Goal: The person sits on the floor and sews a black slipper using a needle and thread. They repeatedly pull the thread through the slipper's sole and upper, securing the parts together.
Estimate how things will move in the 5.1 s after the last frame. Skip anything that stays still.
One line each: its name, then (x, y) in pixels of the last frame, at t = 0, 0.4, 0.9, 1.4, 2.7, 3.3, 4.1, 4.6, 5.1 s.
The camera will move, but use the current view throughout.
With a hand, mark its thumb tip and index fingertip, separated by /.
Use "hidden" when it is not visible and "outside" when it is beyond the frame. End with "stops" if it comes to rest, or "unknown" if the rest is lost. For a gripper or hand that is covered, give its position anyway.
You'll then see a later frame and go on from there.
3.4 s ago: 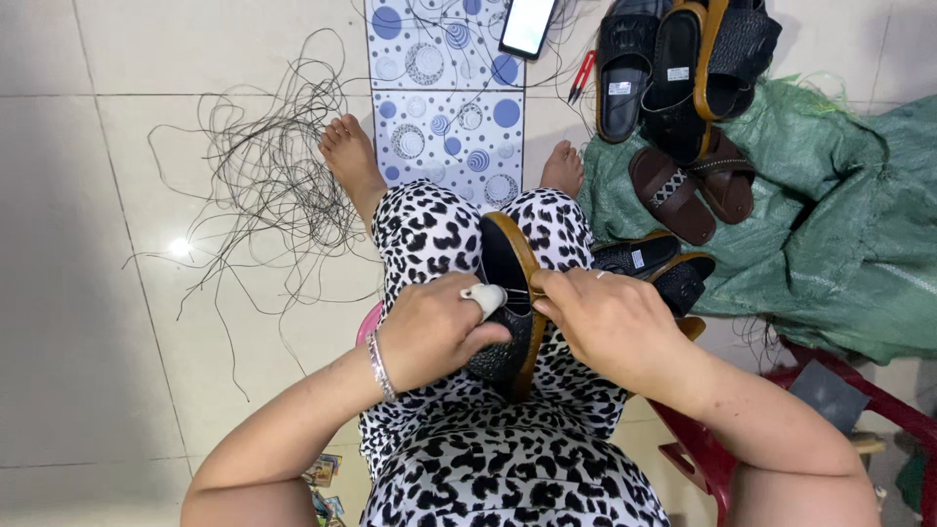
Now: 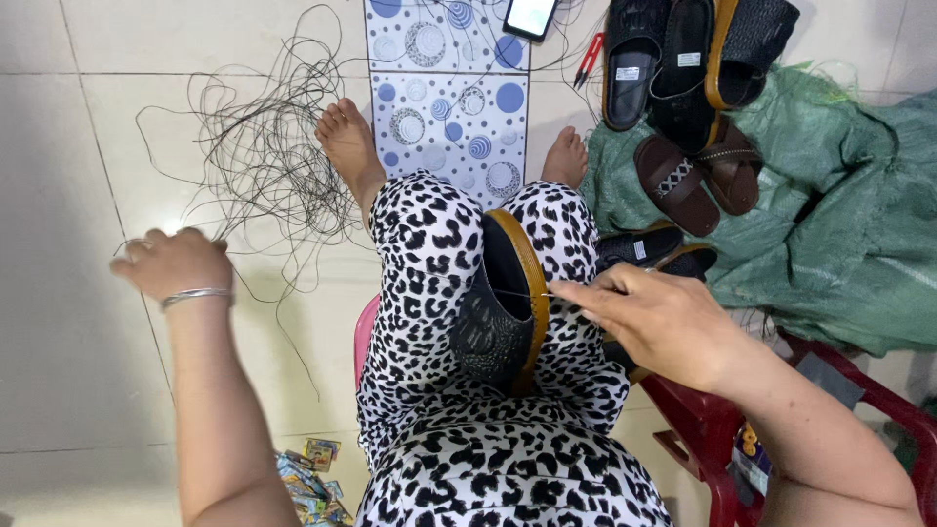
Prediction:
wooden-handled stitching needle: (574, 297) (590, 290) (545, 289) (545, 290) (764, 214) (606, 269) (585, 279) (542, 284) (549, 284)
black sewing thread: (505, 294) (512, 291) (505, 292) (509, 282) (598, 261) (519, 265) (509, 289) (508, 288) (520, 286)
left hand: (231, 235)/(210, 251) (525, 279)/(537, 246) (506, 304)/(469, 290) (501, 294)/(492, 297) (453, 289)/(473, 293) (423, 189)/(407, 164) (513, 263)/(506, 240) (525, 273)/(518, 235) (509, 310)/(503, 308)
right hand: (599, 314)/(558, 284) (620, 317)/(554, 288) (541, 295)/(549, 284) (544, 296)/(540, 284) (748, 203)/(755, 179) (590, 253)/(581, 289) (591, 298)/(554, 286) (543, 290)/(542, 272) (547, 295)/(539, 264)

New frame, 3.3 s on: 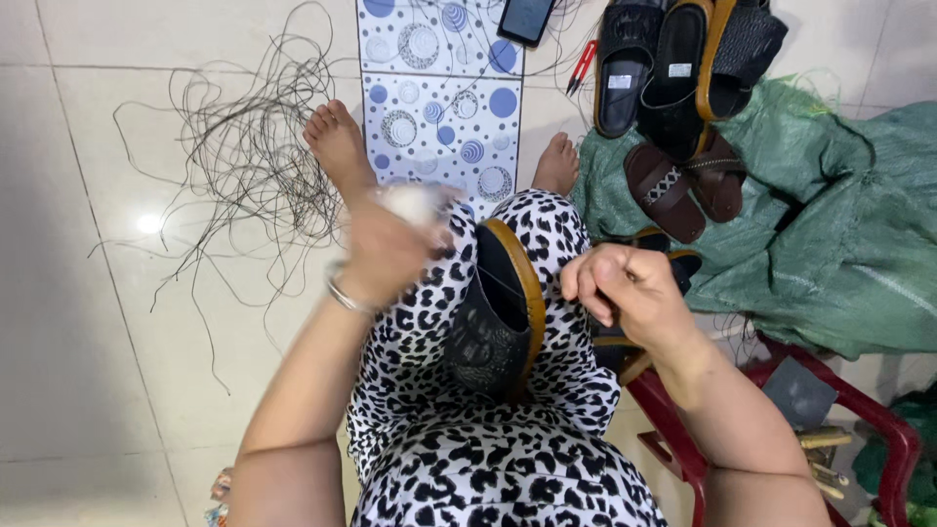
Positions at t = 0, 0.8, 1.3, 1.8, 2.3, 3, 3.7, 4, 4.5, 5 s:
black slipper with tan sole: (496, 310) (501, 317) (497, 320) (502, 326) (502, 326) (502, 326) (502, 326) (502, 326) (502, 326) (536, 332)
wooden-handled stitching needle: (608, 285) (586, 294) (543, 298) (551, 299) (614, 291) (604, 321) (825, 215) (606, 309) (614, 319) (616, 343)
black sewing thread: (520, 278) (509, 302) (509, 302) (523, 301) (560, 297) (546, 310) (617, 269) (487, 281) (564, 300) (417, 275)
left hand: (423, 198)/(408, 173) (514, 276)/(507, 252) (526, 287)/(519, 248) (512, 326)/(506, 323) (532, 308)/(507, 305) (504, 280)/(474, 286) (449, 335)/(440, 347) (315, 191)/(387, 172) (550, 317)/(535, 284) (180, 282)/(215, 303)
right hand: (592, 269)/(581, 304) (592, 314)/(555, 300) (544, 304)/(543, 286) (548, 310)/(541, 279) (608, 289)/(593, 293) (577, 310)/(588, 342) (788, 202)/(812, 173) (574, 309)/(557, 317) (585, 291)/(579, 315) (582, 322)/(601, 267)

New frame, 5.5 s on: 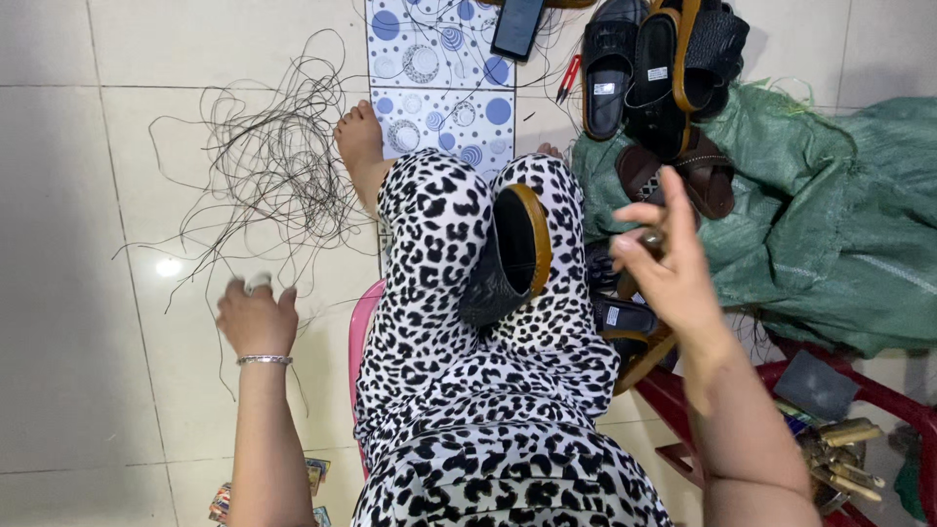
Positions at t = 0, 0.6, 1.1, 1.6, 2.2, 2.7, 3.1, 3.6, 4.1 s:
wooden-handled stitching needle: (651, 242) (593, 256) (590, 253) (590, 256) (554, 243) (560, 253) (640, 263) (620, 296) (875, 199)
black sewing thread: (403, 278) (523, 261) (521, 264) (522, 264) (523, 252) (543, 251) (573, 255) (550, 275) (639, 249)
left hand: (298, 285)/(272, 284) (532, 241)/(526, 220) (534, 242)/(515, 225) (535, 243)/(508, 227) (537, 234)/(523, 210) (535, 289)/(533, 290) (517, 255)/(521, 218) (498, 237)/(484, 201) (466, 299)/(456, 308)
right hand: (617, 240)/(653, 172) (587, 272)/(554, 257) (593, 270)/(560, 261) (590, 267)/(554, 255) (551, 250)/(554, 241) (559, 263)/(549, 237) (650, 277)/(609, 239) (586, 293)/(585, 313) (851, 162)/(863, 163)

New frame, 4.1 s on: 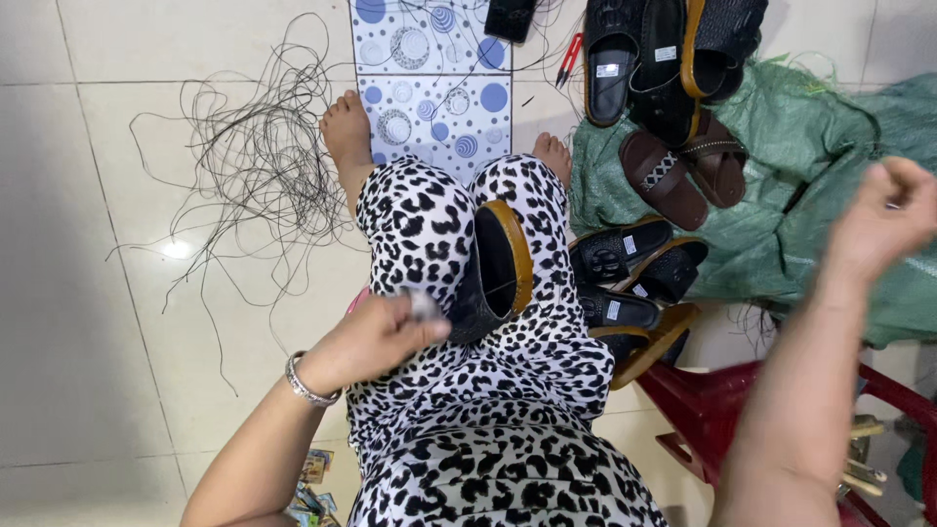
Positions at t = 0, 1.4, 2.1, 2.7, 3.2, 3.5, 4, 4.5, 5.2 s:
black slipper with tan sole: (492, 272) (492, 272) (494, 266) (494, 275) (494, 275) (495, 274) (491, 269) (493, 266) (475, 261)
wooden-handled stitching needle: (887, 206) (572, 271) (532, 260) (538, 275) (628, 278) (570, 274) (529, 267) stops
black sewing thread: (630, 263) (485, 279) (501, 266) (503, 277) (494, 284) (503, 283) (497, 272) (506, 277) (505, 269)
left hand: (447, 322)/(437, 329) (266, 220)/(239, 204) (522, 294)/(502, 206) (497, 285)/(497, 275) (320, 205)/(271, 156) (526, 306)/(495, 203) (520, 303)/(498, 208) (521, 312)/(495, 311) (496, 323)/(498, 318)
right hand: (863, 164)/(876, 167) (565, 287)/(537, 269) (529, 269)/(525, 255) (538, 283)/(528, 257) (634, 279)/(616, 252) (572, 285)/(533, 273) (533, 269)/(522, 262) (537, 279)/(527, 258) (528, 275)/(516, 251)

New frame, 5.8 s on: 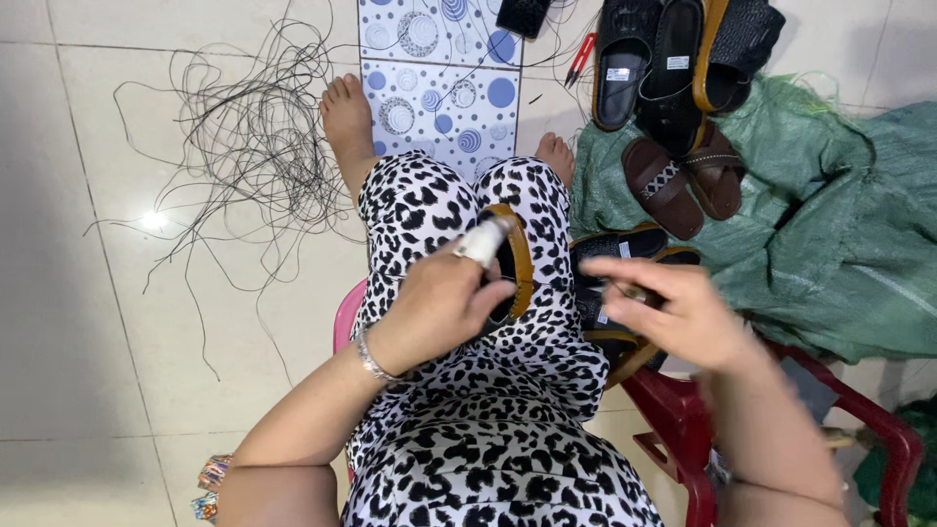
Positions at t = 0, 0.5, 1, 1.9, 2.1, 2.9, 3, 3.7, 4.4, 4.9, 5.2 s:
wooden-handled stitching needle: (630, 290) (582, 318) (822, 230) (618, 264) (596, 283) (539, 271) (537, 273) (645, 288) (583, 279) (537, 277) (663, 288)
black sewing thread: (564, 283) (513, 299) (635, 270) (538, 269) (488, 279) (502, 274) (502, 276) (561, 282) (509, 288) (504, 276) (574, 282)
left hand: (505, 281)/(506, 235) (480, 289)/(474, 240) (449, 333)/(431, 339) (446, 256)/(427, 233) (252, 207)/(253, 220) (522, 305)/(516, 204) (522, 306)/(515, 209) (494, 276)/(497, 272) (507, 299)/(500, 247) (504, 277)/(496, 265) (486, 264)/(482, 217)
right hand: (612, 306)/(593, 272) (546, 319)/(523, 314) (786, 203)/(809, 177) (588, 287)/(577, 236) (584, 301)/(558, 266) (532, 277)/(531, 265) (522, 281)/(526, 267) (665, 294)/(616, 255) (576, 293)/(549, 284) (544, 285)/(531, 270) (645, 303)/(621, 262)

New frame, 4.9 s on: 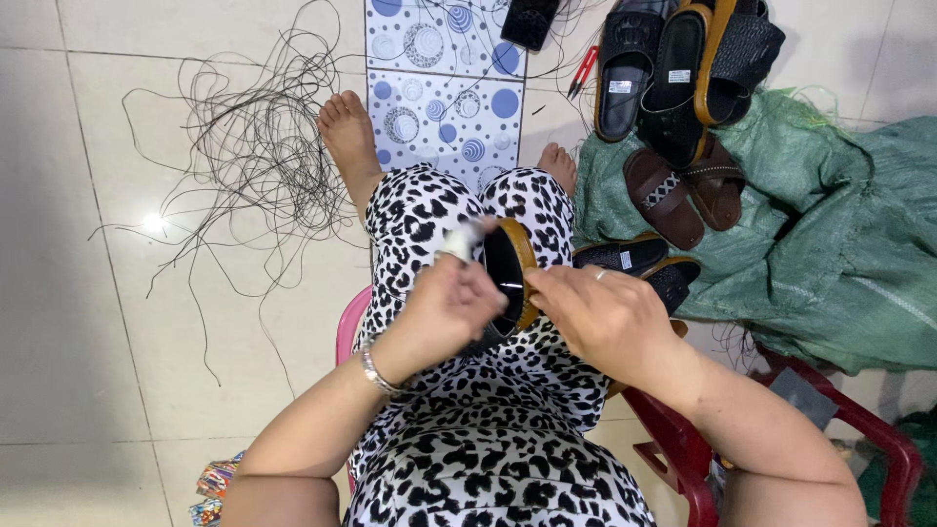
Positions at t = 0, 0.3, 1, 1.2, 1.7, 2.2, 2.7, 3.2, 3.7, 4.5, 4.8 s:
wooden-handled stitching needle: (539, 288) (663, 300) (553, 324) (888, 210) (580, 292) (609, 282) (572, 286) (544, 274) (545, 285) (603, 313) (571, 312)
black sewing thread: (507, 287) (575, 293) (519, 308) (582, 272) (485, 275) (550, 286) (494, 288) (511, 280) (518, 287) (551, 297) (522, 292)
left hand: (507, 288)/(499, 277) (488, 275)/(484, 228) (506, 326)/(511, 286) (433, 318)/(440, 323) (240, 166)/(289, 141) (514, 311)/(506, 267) (376, 228)/(349, 188) (535, 312)/(522, 213) (518, 325)/(517, 315) (486, 265)/(488, 241) (511, 304)/(515, 283)
right hand: (546, 296)/(533, 281) (645, 314)/(621, 273) (541, 294)/(544, 291) (847, 167)/(854, 174) (566, 287)/(550, 303) (571, 300)/(564, 265) (582, 295)/(544, 278) (551, 280)/(548, 268) (545, 293)/(534, 263) (587, 306)/(582, 338) (560, 280)/(555, 279)

